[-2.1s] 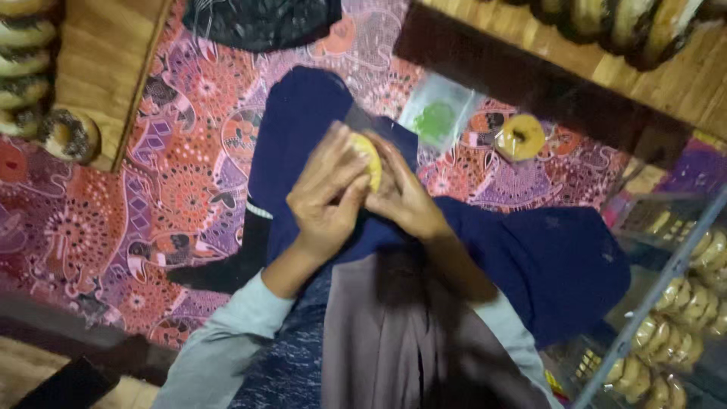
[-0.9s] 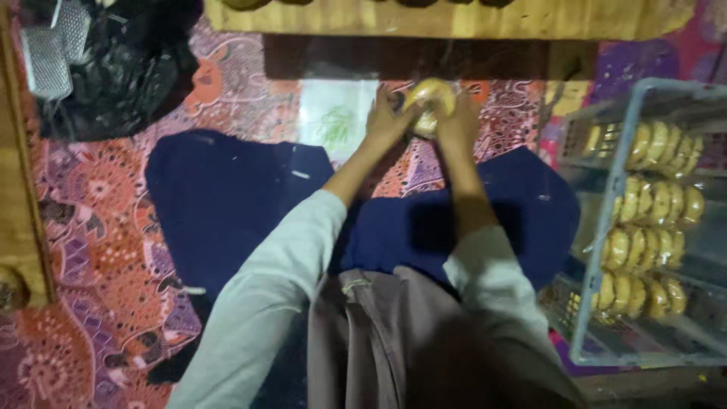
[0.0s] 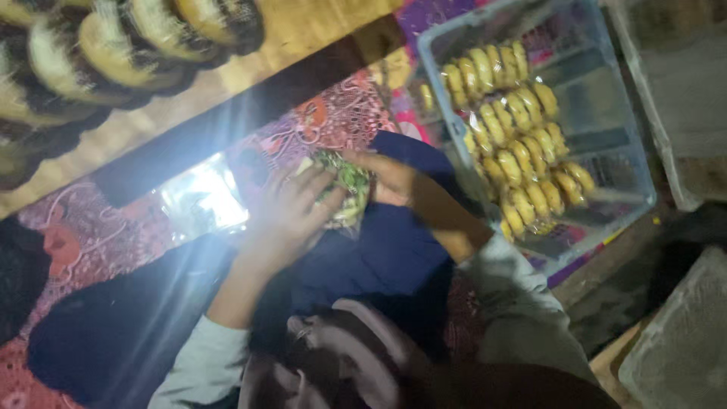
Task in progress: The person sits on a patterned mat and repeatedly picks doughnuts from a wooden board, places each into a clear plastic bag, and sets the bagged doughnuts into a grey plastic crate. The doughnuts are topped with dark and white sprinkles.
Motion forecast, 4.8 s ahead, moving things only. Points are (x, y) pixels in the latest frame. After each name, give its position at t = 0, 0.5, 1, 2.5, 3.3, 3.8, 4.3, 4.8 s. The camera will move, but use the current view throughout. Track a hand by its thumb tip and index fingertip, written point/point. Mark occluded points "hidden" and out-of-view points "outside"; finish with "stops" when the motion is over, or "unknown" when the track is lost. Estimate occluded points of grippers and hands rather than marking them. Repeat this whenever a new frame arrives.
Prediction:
bagged sprinkled doughnut: (335, 191) (331, 202) (301, 205) (459, 78) stops
sprinkled doughnut: hidden hidden hidden (53, 59) (53, 59) outside outside (43, 253)
clear plastic bag with green logo: hidden hidden hidden (210, 198) (146, 188) (117, 174) (115, 168) (76, 211)
left hand: (320, 215)/(330, 180) (310, 198)/(317, 184) (273, 199)/(282, 189) (198, 201)/(197, 196) (141, 197)/(86, 182) (35, 179)/(71, 152) (29, 184)/(87, 140) (49, 222)/(61, 167)
right hand: (355, 142)/(324, 149) (460, 145)/(451, 134) (554, 140)/(569, 124) (260, 147)/(262, 124) (163, 201)/(134, 165) (282, 2)/outside (241, 17)/outside (132, 237)/(103, 171)

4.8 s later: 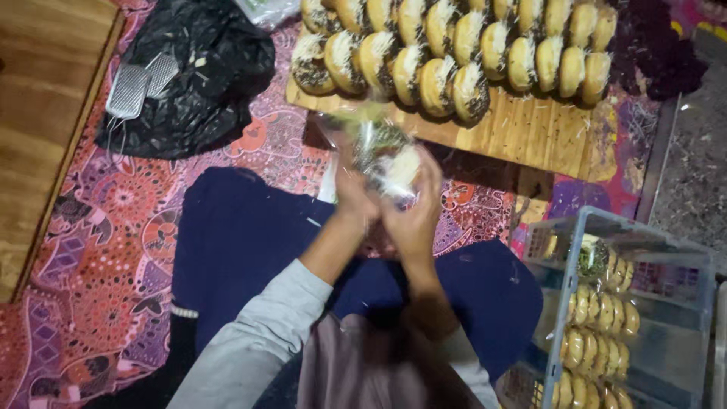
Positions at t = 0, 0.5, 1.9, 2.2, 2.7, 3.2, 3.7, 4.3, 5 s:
sprinkled doughnut: (389, 159) (341, 172) (247, 278) (255, 286) (238, 224) (374, 198) (427, 207) stops
clear plastic bag with green logo: (373, 145) (347, 172) (252, 267) (258, 275) (241, 223) (372, 198) (427, 207) stops
clear plastic bag with green logo: hidden hidden hidden hidden hidden hidden (363, 191) (357, 181) (371, 178)
left hand: (347, 138)/(372, 117) (363, 249)/(357, 223) (203, 231)/(220, 219) (216, 241)/(237, 248) (209, 250)/(211, 260) (346, 192)/(337, 185) (346, 177)/(349, 169) (356, 167)/(338, 131) (363, 151)/(360, 135)
right hand: (382, 183)/(419, 142) (360, 195)/(375, 159) (278, 248)/(267, 234) (289, 245)/(283, 235) (276, 221)/(282, 231) (387, 181)/(389, 172) (399, 164)/(404, 164) (374, 167)/(373, 159) (390, 188)/(386, 180)

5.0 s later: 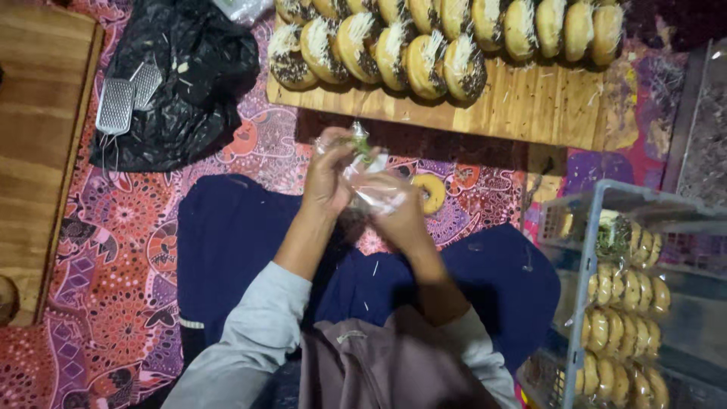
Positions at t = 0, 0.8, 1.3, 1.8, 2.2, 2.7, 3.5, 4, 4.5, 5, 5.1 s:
sprinkled doughnut: (465, 68) (494, 62) (389, 167) (338, 147) (350, 149) (321, 163) (222, 275) (234, 270) (235, 278) (222, 241) (222, 242)
clear plastic bag with green logo: (361, 168) (345, 126) (336, 128) (331, 125) (349, 133) (321, 160) (235, 257) (242, 264) (236, 265) (228, 237) (228, 238)
left hand: (350, 140)/(345, 122) (311, 102)/(333, 100) (287, 115)/(317, 101) (333, 143)/(348, 125) (359, 190)/(331, 169) (334, 174)/(331, 152) (208, 248)/(219, 242) (219, 246)/(222, 236) (185, 250)/(189, 229) (195, 254)/(198, 263) (202, 257)/(202, 274)
right hand: (382, 178)/(378, 169) (458, 79)/(532, 53) (379, 198)/(417, 147) (348, 178)/(369, 131) (360, 174)/(389, 130) (343, 185)/(347, 143) (239, 262)/(230, 254) (240, 226)/(222, 203) (274, 251)/(260, 234) (262, 223)/(268, 229) (258, 228)/(272, 236)

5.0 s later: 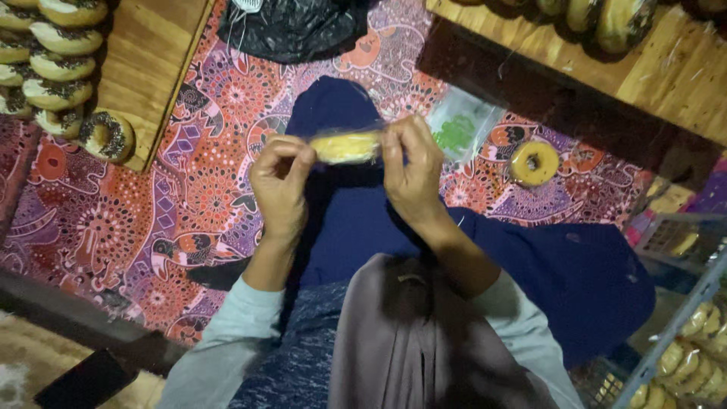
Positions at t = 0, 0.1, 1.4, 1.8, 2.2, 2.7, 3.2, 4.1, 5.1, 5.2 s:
sprinkled doughnut: (534, 162) (534, 162) (545, 162) (629, 245) (697, 311) (697, 313) (698, 313) hidden hidden hidden
sprinkled doughnut: (345, 147) (341, 148) (557, 147) (702, 269) outside outside outside (719, 326) (709, 332) (708, 333)
clear plastic bag with green logo: (534, 162) (534, 162) (544, 166) (629, 247) (697, 311) (697, 313) (698, 313) hidden hidden hidden
clear plastic bag with green logo: (345, 147) (341, 148) (557, 147) (702, 269) outside outside outside (719, 326) (709, 332) (708, 333)
left hand: (309, 154)/(308, 163) (311, 159)/(306, 176) (540, 150)/(527, 133) (589, 264)/(638, 254) (470, 109)/(477, 95) (453, 111)/(453, 105) (484, 114)/(482, 99) (589, 244)/(592, 221) (458, 119)/(463, 117) (460, 123)/(465, 121)
right hand: (385, 142)/(386, 150) (375, 146)/(383, 159) (574, 148)/(579, 147) (658, 288)/(687, 274) (725, 340)/(719, 332) outside/(712, 310) outside outside outside (684, 204)/(717, 198)

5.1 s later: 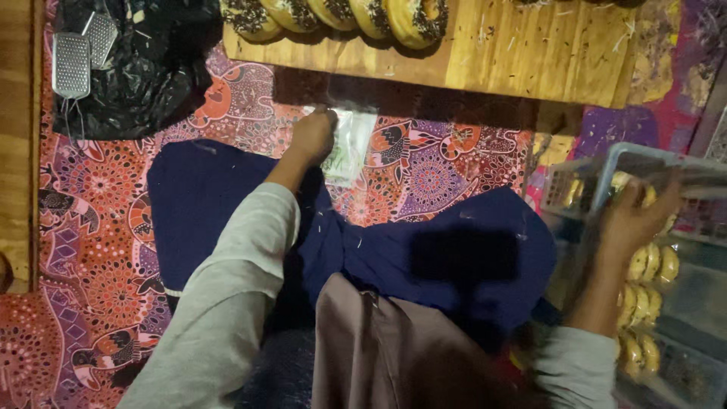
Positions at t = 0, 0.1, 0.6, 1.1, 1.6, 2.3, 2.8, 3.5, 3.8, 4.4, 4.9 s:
sprinkled doughnut: (417, 18) (417, 18) (417, 18) (417, 18) outside outside (264, 148) (279, 111) (265, 125) (164, 276) (201, 247)
clear plastic bag with green logo: (346, 145) (347, 147) (305, 156) (286, 146) (216, 83) (250, 88) (240, 118) (285, 118) (281, 133) (179, 255) (209, 242)
left hand: (324, 130)/(329, 125) (326, 133)/(330, 130) (275, 130)/(244, 88) (247, 143)/(224, 104) (158, 59)/(185, 34) (185, 71)/(223, 53) (186, 107)/(221, 62) (306, 172)/(283, 138) (304, 196)/(294, 185) (135, 236)/(145, 225) (175, 229)/(180, 219)
right hand: (625, 179)/(655, 170) (546, 150)/(572, 135) (312, 145)/(309, 128) (273, 168)/(273, 113) (447, 8)/(438, 7) outside (264, 166)/(288, 109) (295, 145)/(302, 74) (287, 155)/(295, 85) (157, 270)/(157, 260) (208, 195)/(175, 167)

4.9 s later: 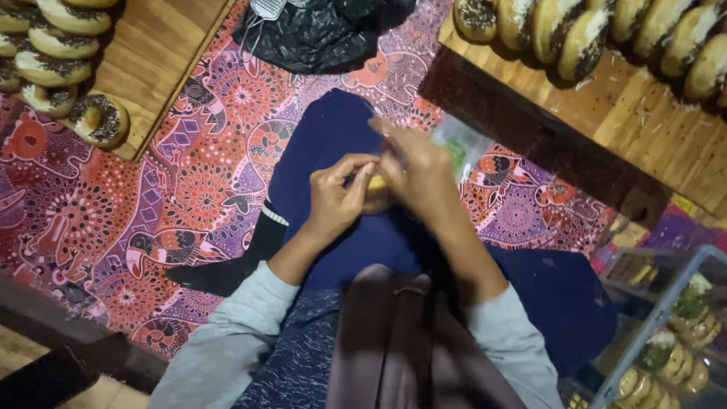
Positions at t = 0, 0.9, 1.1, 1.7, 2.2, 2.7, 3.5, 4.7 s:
sprinkled doughnut: (377, 189) (385, 154) (384, 176) (502, 196) (546, 183) stops
sprinkled doughnut: (583, 44) (583, 44) (583, 44) (583, 44) (583, 44) (583, 44) (583, 44) (597, 74)
clear plastic bag with green logo: (377, 189) (382, 154) (382, 176) (501, 196) (546, 183) stops
clear plastic bag with green logo: hidden hidden hidden (450, 159) (480, 140) (492, 118) (489, 87) (457, 92)
left hand: (364, 165)/(368, 160) (342, 165)/(342, 176) (353, 177)/(347, 189) (439, 148)/(449, 135) (471, 111)/(476, 83) (477, 99)/(472, 78) (451, 50)/(451, 26) (428, 42)/(451, 52)
right hand: (402, 151)/(399, 119) (420, 162)/(417, 171) (398, 185)/(403, 197) (514, 176)/(525, 173) (502, 134)/(514, 121) (486, 141)/(497, 119) (482, 121)/(479, 102) (551, 85)/(643, 76)

